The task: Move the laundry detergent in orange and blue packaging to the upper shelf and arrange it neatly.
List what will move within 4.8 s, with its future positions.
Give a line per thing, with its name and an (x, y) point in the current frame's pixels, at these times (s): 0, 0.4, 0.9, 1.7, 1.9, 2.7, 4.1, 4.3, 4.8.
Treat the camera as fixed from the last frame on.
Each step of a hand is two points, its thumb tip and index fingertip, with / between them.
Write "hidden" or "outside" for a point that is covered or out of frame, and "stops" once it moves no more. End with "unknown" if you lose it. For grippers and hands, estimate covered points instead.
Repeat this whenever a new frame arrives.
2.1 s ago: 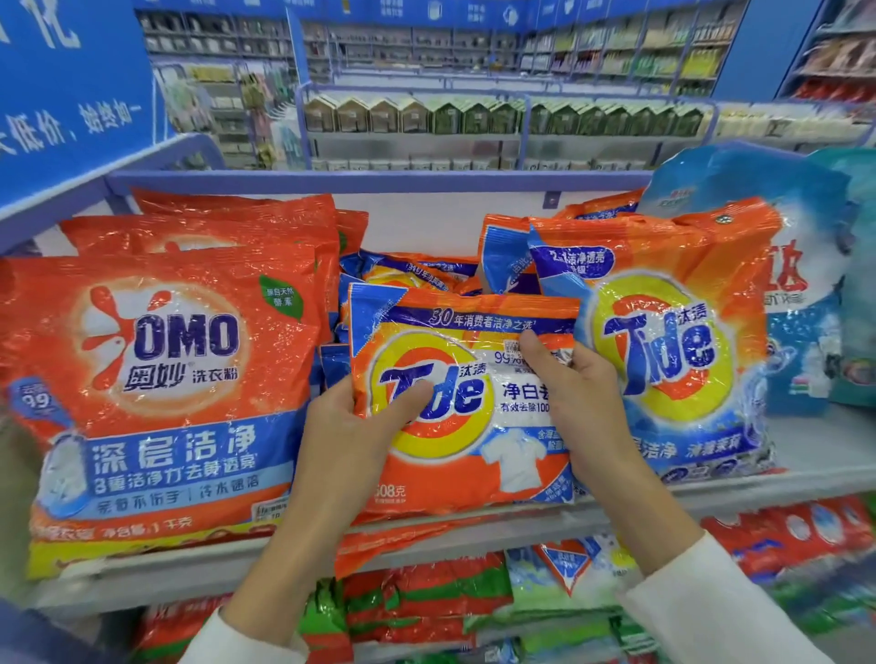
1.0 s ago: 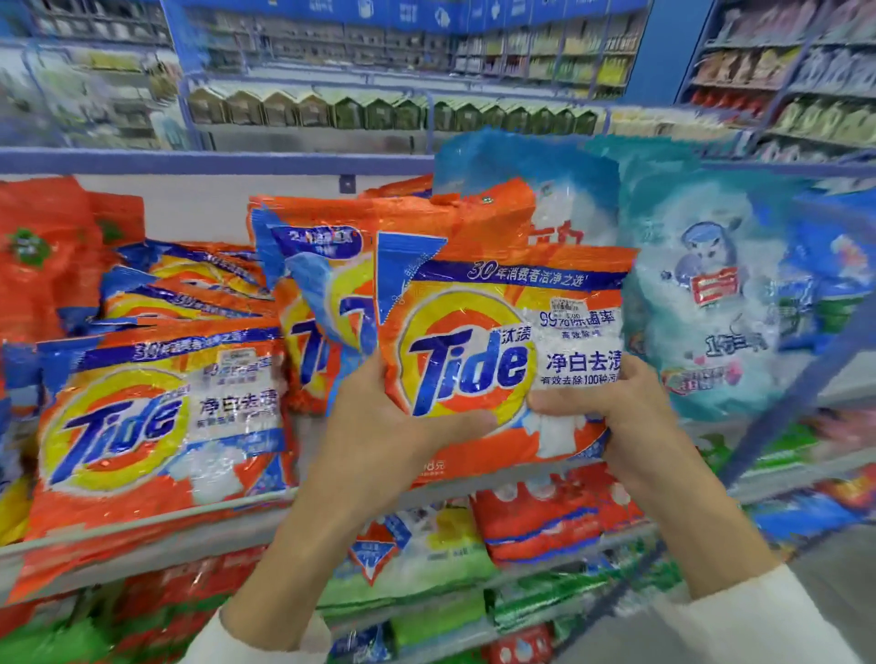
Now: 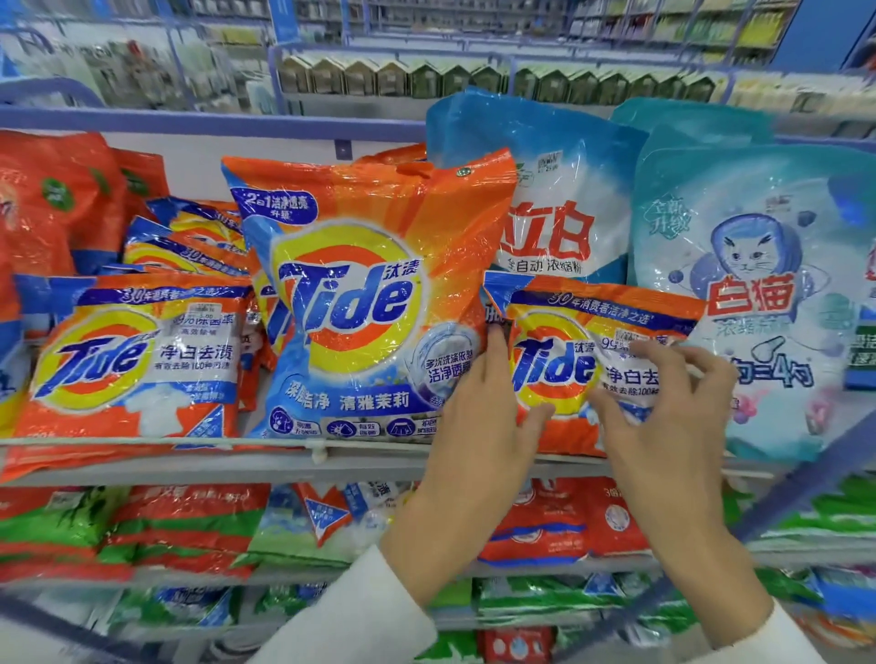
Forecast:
small orange Tide detergent bag: (589, 367) (572, 353) (585, 366) (401, 355) hidden hidden hidden hidden hidden
small orange Tide detergent bag: (199, 212) (199, 212) (199, 212) (199, 212) (199, 212) (243, 219) (219, 190) (222, 185) (206, 182)
small orange Tide detergent bag: (199, 233) (199, 233) (199, 233) (199, 233) (199, 233) (199, 233) (246, 243) (245, 244) (251, 252)
left hand: (557, 414)/(503, 318) (536, 414)/(483, 322) (559, 413)/(487, 322) (107, 343)/(97, 303) (114, 253)/(107, 218) (217, 209)/(217, 194) (188, 174)/(222, 177) (207, 161)/(228, 165) (205, 170)/(213, 158)
right hand: (590, 392)/(629, 349) (576, 408)/(606, 341) (587, 404)/(614, 352) (176, 353)/(203, 299) (123, 301)/(167, 256) (171, 261)/(214, 253) (248, 245)/(273, 223) (247, 243)/(269, 232) (261, 228)/(272, 227)

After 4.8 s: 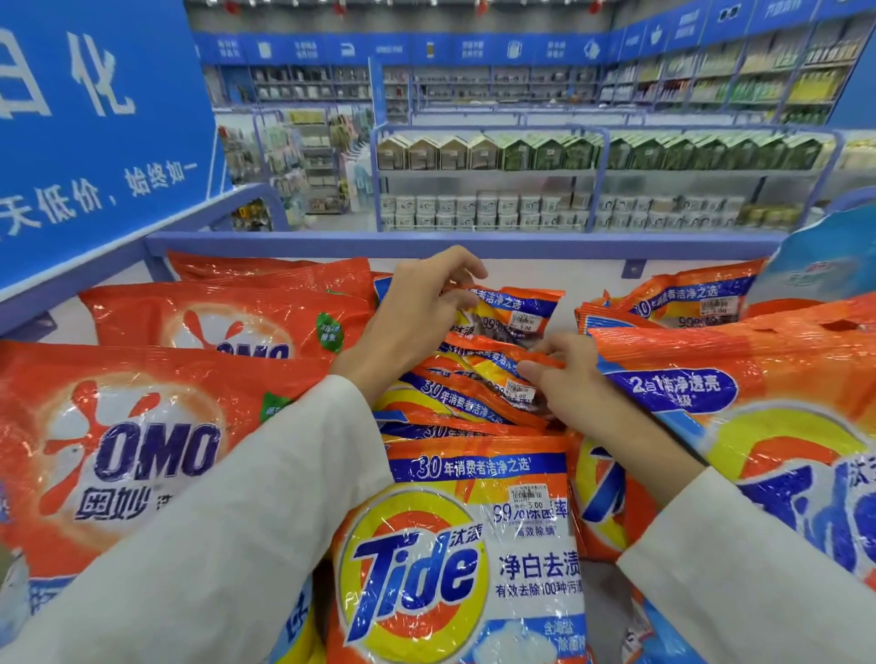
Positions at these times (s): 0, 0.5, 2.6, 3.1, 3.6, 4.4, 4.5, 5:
small orange Tide detergent bag: (486, 312) (483, 332) (476, 323) stops
left hand: (468, 292)/(479, 279) (466, 311)/(473, 305) (421, 326)/(423, 315) unknown
right hand: (523, 356)/(528, 352) (505, 396)/(500, 391) (540, 350)/(537, 332) unknown

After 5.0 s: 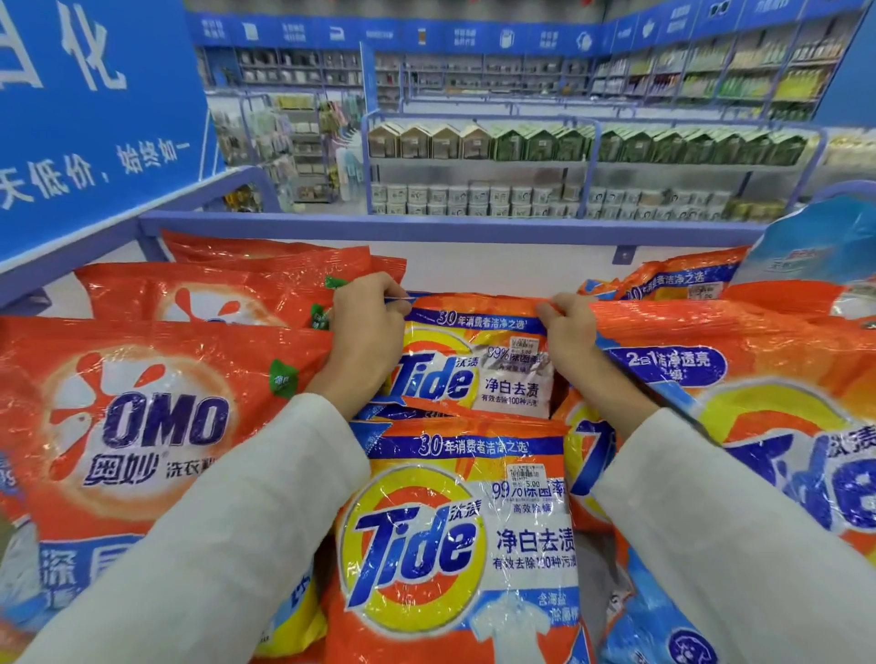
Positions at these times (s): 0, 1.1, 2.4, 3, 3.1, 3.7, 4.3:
small orange Tide detergent bag: (445, 411) (456, 386) (458, 399) (462, 399) (461, 403) (416, 348) (461, 336)
small orange Tide detergent bag: (468, 363) (469, 319) stops
left hand: (398, 298)/(404, 295) (391, 347)/(419, 322) (401, 335)/(406, 335) (434, 373)/(386, 337) (436, 400)/(383, 374) (406, 285)/(396, 266) (445, 380)/(439, 333)
right hand: (542, 305)/(534, 310) (500, 402)/(498, 390) (489, 373)/(511, 343) (502, 338)/(526, 336) (501, 340)/(525, 339) (477, 370)/(541, 297) (494, 347)/(482, 316)

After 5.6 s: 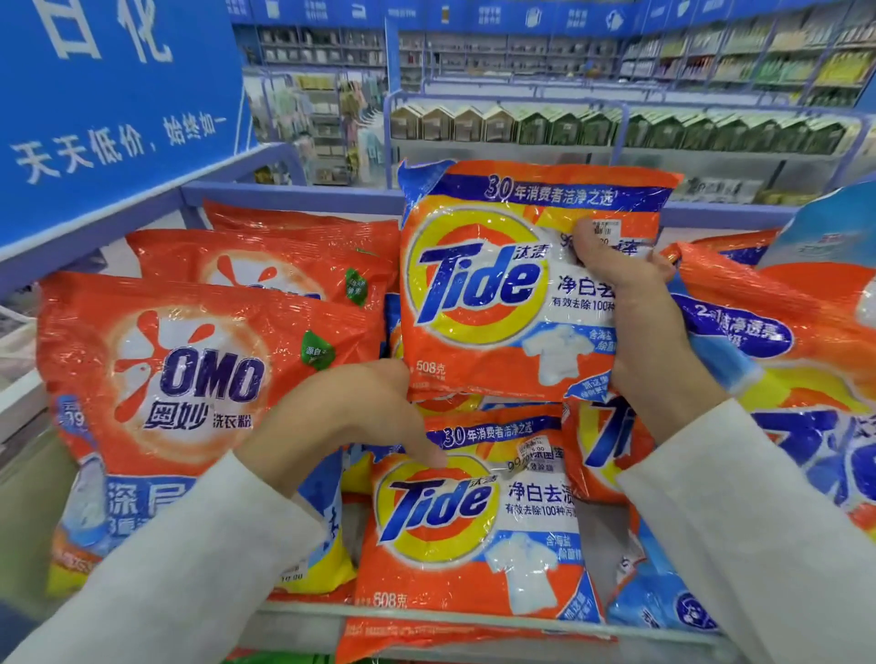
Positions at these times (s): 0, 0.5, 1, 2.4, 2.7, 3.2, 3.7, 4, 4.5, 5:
small orange Tide detergent bag: (472, 518) (477, 414) (464, 373) (487, 319) stops
small orange Tide detergent bag: (527, 285) (517, 363) (506, 455) (487, 449) (492, 407) (488, 424) (488, 419) (484, 423) (481, 414) (473, 428)
left hand: (446, 472)/(420, 411) (437, 327)/(432, 327) (444, 337)/(435, 333) (460, 536)/(386, 427) (469, 482)/(405, 394) (471, 459)/(417, 392) (451, 429)/(409, 389) (455, 496)/(451, 397) (398, 512)/(442, 395) (498, 546)/(482, 465)

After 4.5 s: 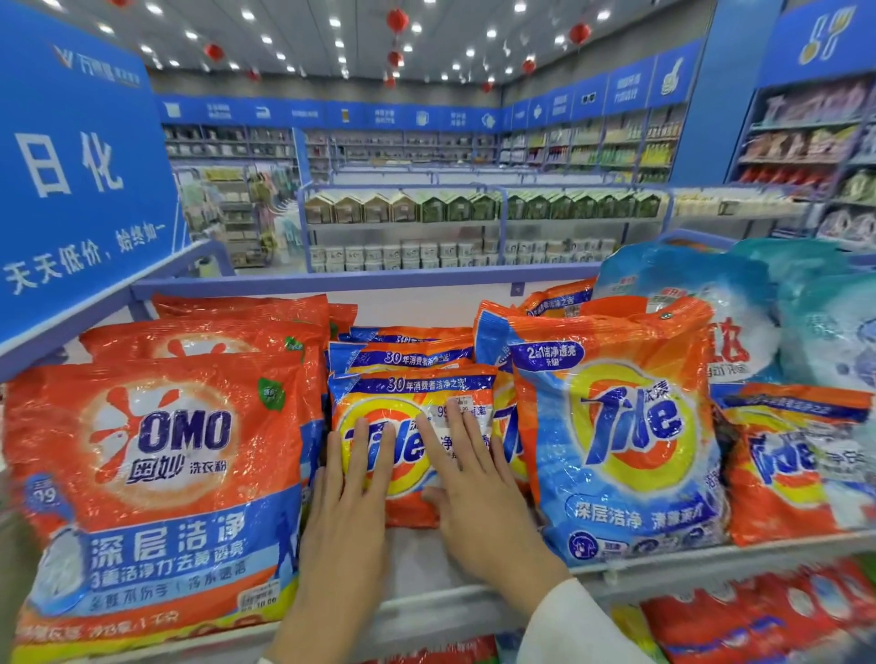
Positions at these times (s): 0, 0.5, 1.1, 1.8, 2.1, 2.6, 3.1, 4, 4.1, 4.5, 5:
small orange Tide detergent bag: (799, 463) (799, 463) (799, 463) (802, 453) (851, 441) (686, 465) (438, 458) (428, 475) (429, 478) (428, 479) (422, 453)
small orange Tide detergent bag: (413, 441) (410, 379) stops
left hand: (353, 542)/(379, 428) (437, 535)/(417, 475) (786, 510)/(743, 465) (785, 400)/(783, 421) (817, 380)/(815, 391) (742, 570)/(672, 493) (428, 490)/(405, 481) (340, 421)/(360, 454) (352, 431)/(353, 437) (423, 562)/(365, 508) (409, 530)/(357, 478)
right hand: (425, 477)/(425, 411) (501, 532)/(499, 471) (856, 527)/outside (854, 479)/(843, 456) outside/(872, 424) (760, 458)/(700, 442) (467, 513)/(462, 458) (505, 398)/(490, 410) (501, 428)/(509, 410) (461, 545)/(492, 483) (457, 520)/(474, 461)

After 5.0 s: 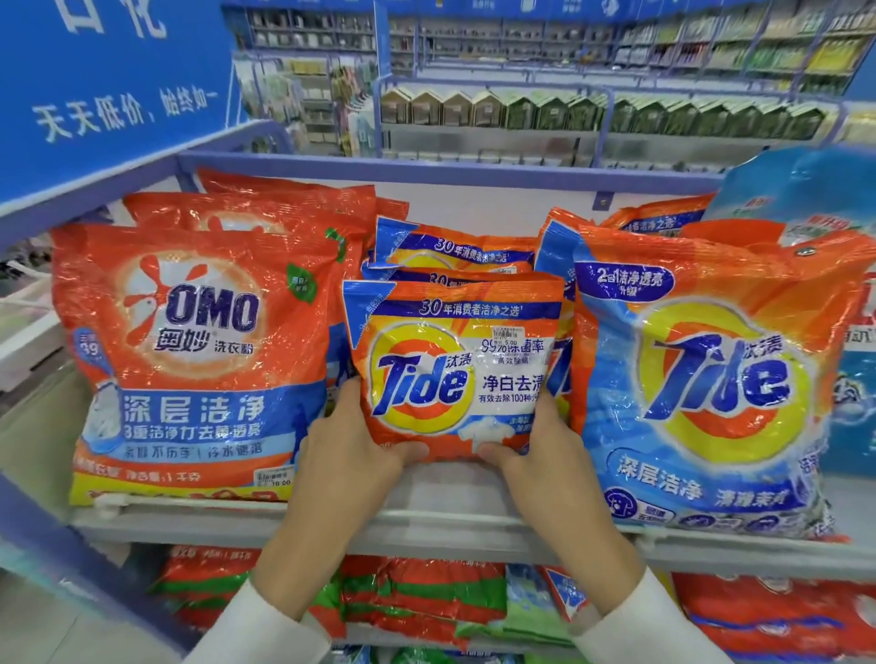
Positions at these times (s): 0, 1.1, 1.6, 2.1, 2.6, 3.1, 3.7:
small orange Tide detergent bag: (454, 370) (444, 383) (460, 392) stops
large orange and blue Tide bag: (712, 383) (712, 383) (731, 386) (710, 382) (712, 389) (695, 377) (698, 375)
left hand: (429, 443)/(383, 383) (414, 445)/(374, 371) (750, 490)/(606, 405) (739, 467)/(631, 403) (698, 370)/(625, 341) (632, 288)/(625, 292) (663, 394)/(597, 355)
right hand: (481, 444)/(511, 388) (511, 479)/(534, 410) (808, 532)/(840, 452) (795, 478)/(776, 427) (853, 464)/(766, 376) (804, 307)/(780, 304) (735, 521)/(757, 409)

